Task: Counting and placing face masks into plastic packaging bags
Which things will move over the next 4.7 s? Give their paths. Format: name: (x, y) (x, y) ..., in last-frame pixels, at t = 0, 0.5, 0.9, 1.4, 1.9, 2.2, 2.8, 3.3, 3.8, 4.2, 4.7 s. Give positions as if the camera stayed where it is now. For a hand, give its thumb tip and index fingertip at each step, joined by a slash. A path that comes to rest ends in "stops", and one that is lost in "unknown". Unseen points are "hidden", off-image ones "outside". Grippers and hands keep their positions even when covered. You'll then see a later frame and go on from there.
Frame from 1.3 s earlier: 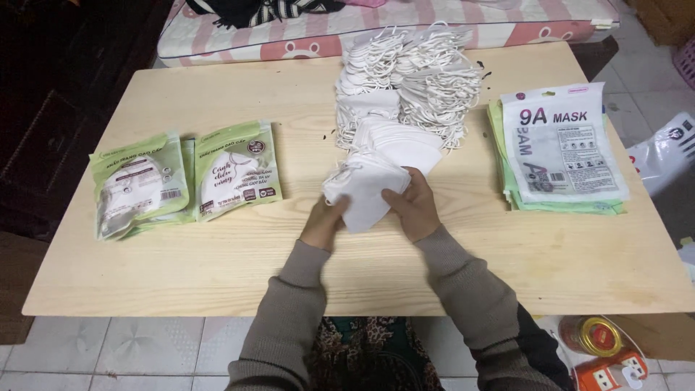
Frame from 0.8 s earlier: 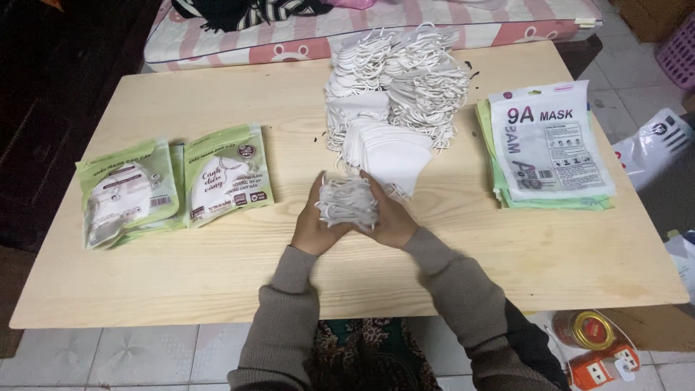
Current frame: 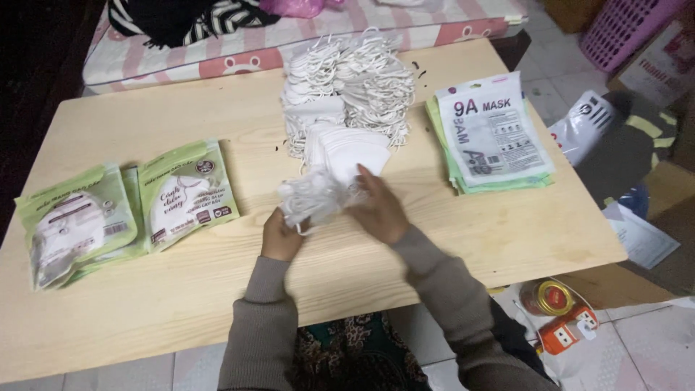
small stack of white face masks: (315, 199) (286, 201) (244, 254) (131, 323) (343, 292) (424, 213) (383, 245) (361, 256) (349, 265) (325, 267) (321, 266)
white 9A MASK plastic bag: (491, 130) (497, 128) (495, 125) (355, 243) (309, 253) (316, 248) (298, 243) (294, 260) (291, 261) (307, 267) (319, 267)
left hand: (310, 220)/(300, 200) (298, 219)/(285, 215) (263, 275)/(264, 271) (166, 337)/(169, 332) (337, 324)/(322, 273) (375, 245)/(355, 217) (342, 269)/(341, 251) (326, 259)/(326, 252) (327, 266)/(328, 254) (350, 273)/(348, 263) (363, 282)/(363, 263)
right hand: (349, 210)/(359, 167) (495, 192)/(487, 157) (514, 176)/(496, 149) (312, 259)/(306, 213) (364, 294)/(350, 276) (424, 227)/(434, 209) (388, 257)/(393, 234) (376, 271)/(372, 247) (361, 276)/(359, 274) (358, 275)/(353, 285) (365, 272)/(359, 275)

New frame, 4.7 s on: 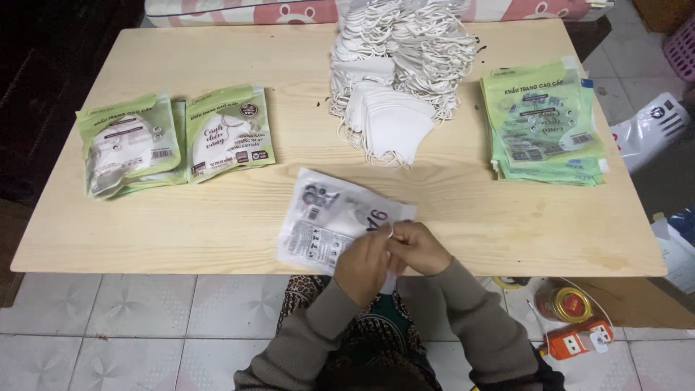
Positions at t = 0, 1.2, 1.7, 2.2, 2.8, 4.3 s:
small stack of white face masks: (347, 226) (366, 233) (370, 235) (369, 234) (387, 260) (232, 125)
white 9A MASK plastic bag: (345, 226) (381, 224) (382, 225) (382, 230) (399, 253) (236, 120)
left hand: (386, 246)/(390, 228) (398, 256)/(385, 223) (393, 249)/(386, 217) (360, 293)/(380, 251) (338, 268)/(343, 236) (140, 154)/(105, 138)
right hand: (387, 242)/(381, 243) (371, 217)/(362, 191) (409, 253)/(409, 219) (463, 247)/(457, 236) (424, 241)/(426, 231) (246, 128)/(268, 107)

